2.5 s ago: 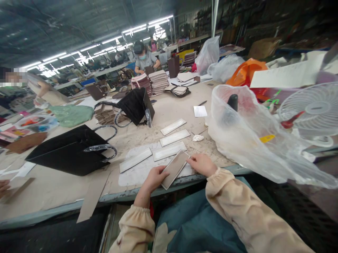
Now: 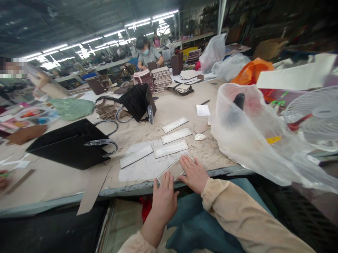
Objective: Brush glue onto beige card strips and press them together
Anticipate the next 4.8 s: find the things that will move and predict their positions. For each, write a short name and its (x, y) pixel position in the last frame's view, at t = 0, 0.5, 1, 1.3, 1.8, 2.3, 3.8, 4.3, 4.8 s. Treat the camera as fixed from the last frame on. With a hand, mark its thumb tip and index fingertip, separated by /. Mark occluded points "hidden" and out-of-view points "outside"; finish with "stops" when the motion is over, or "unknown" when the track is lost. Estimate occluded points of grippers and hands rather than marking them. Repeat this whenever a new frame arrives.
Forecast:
small white wiping rag: (200, 136) (200, 136) (200, 136) (200, 136) (200, 136) (196, 138) (195, 150) (192, 155) (192, 158)
left hand: (177, 191)/(173, 176) (191, 187)/(180, 169) (170, 193)/(166, 178) (171, 190)/(167, 178) (190, 177)/(185, 161) (190, 177)/(186, 162) unknown
right hand: (178, 176)/(179, 160) (183, 173)/(180, 161) (170, 189)/(171, 168) (176, 181)/(177, 163) (197, 149)/(192, 141) (196, 139)/(194, 138) (197, 151)/(194, 150) (193, 159)/(191, 161) (197, 160)/(194, 163)

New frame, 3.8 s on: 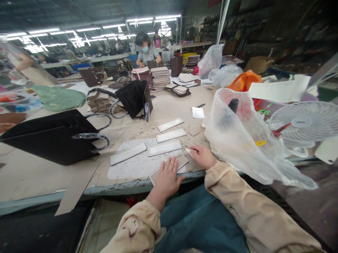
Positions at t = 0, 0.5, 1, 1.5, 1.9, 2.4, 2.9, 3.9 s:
short beige card panel with white border: (170, 168) (170, 168) (170, 168) (170, 168) (177, 164) (168, 172) (169, 173) (124, 135)
small white wiping rag: (189, 151) (185, 156) (185, 159) (187, 153) (193, 153) (201, 152) stops
right hand: (190, 152)/(187, 151) (187, 159)/(184, 162) (190, 161)/(187, 164) (190, 151)/(185, 151) (197, 148)/(194, 144) (179, 154)/(178, 157) (179, 149)/(178, 156) (189, 136)/(193, 132)

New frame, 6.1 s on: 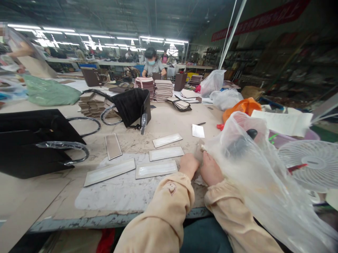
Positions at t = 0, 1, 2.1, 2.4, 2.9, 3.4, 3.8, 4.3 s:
long beige card strip: (199, 153) (190, 167) (156, 201) (152, 205) (148, 195) (144, 195) (177, 159) (156, 176)
right hand: (206, 164)/(204, 151) (196, 164)/(195, 164) (202, 170)/(198, 157) (194, 172)/(191, 173) (176, 194)/(178, 187) (172, 194)/(175, 190) (197, 169)/(199, 169) (182, 178)/(183, 176)

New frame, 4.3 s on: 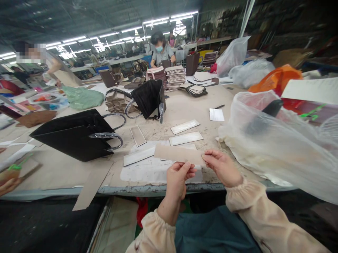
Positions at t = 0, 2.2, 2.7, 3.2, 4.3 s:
left hand: (191, 162)/(191, 165) (166, 177)/(167, 180) (158, 161)/(161, 159) stops

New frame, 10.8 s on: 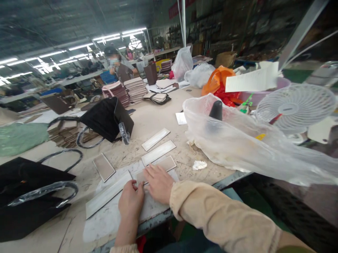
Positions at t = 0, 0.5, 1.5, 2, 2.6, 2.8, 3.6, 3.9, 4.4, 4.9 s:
long beige card strip: (158, 169) (155, 172) (152, 185) (157, 197) (155, 196) (148, 202) (155, 209) (161, 225) (163, 215) (169, 222)
white glued strip with dark edge: (158, 170) (154, 173) (151, 181) (156, 190) (156, 188) (149, 195) (151, 200) (158, 212) (165, 204) (173, 209)
left hand: (141, 182)/(136, 183) (141, 182)/(136, 182) (138, 207)/(136, 209) (131, 226)/(134, 225) (124, 227)/(134, 217) (132, 229)/(136, 217) (138, 234)/(139, 226) (136, 242)/(144, 239) (149, 229)/(152, 242) (154, 238)/(158, 252)
right hand: (148, 183)/(145, 169) (157, 183)/(164, 162) (166, 161)/(165, 161) (170, 161)/(174, 172) (165, 165)/(167, 170) (164, 167)/(166, 174) (173, 169)/(173, 177) (171, 173)/(175, 182) (168, 179)/(172, 184) (166, 182)/(169, 184)

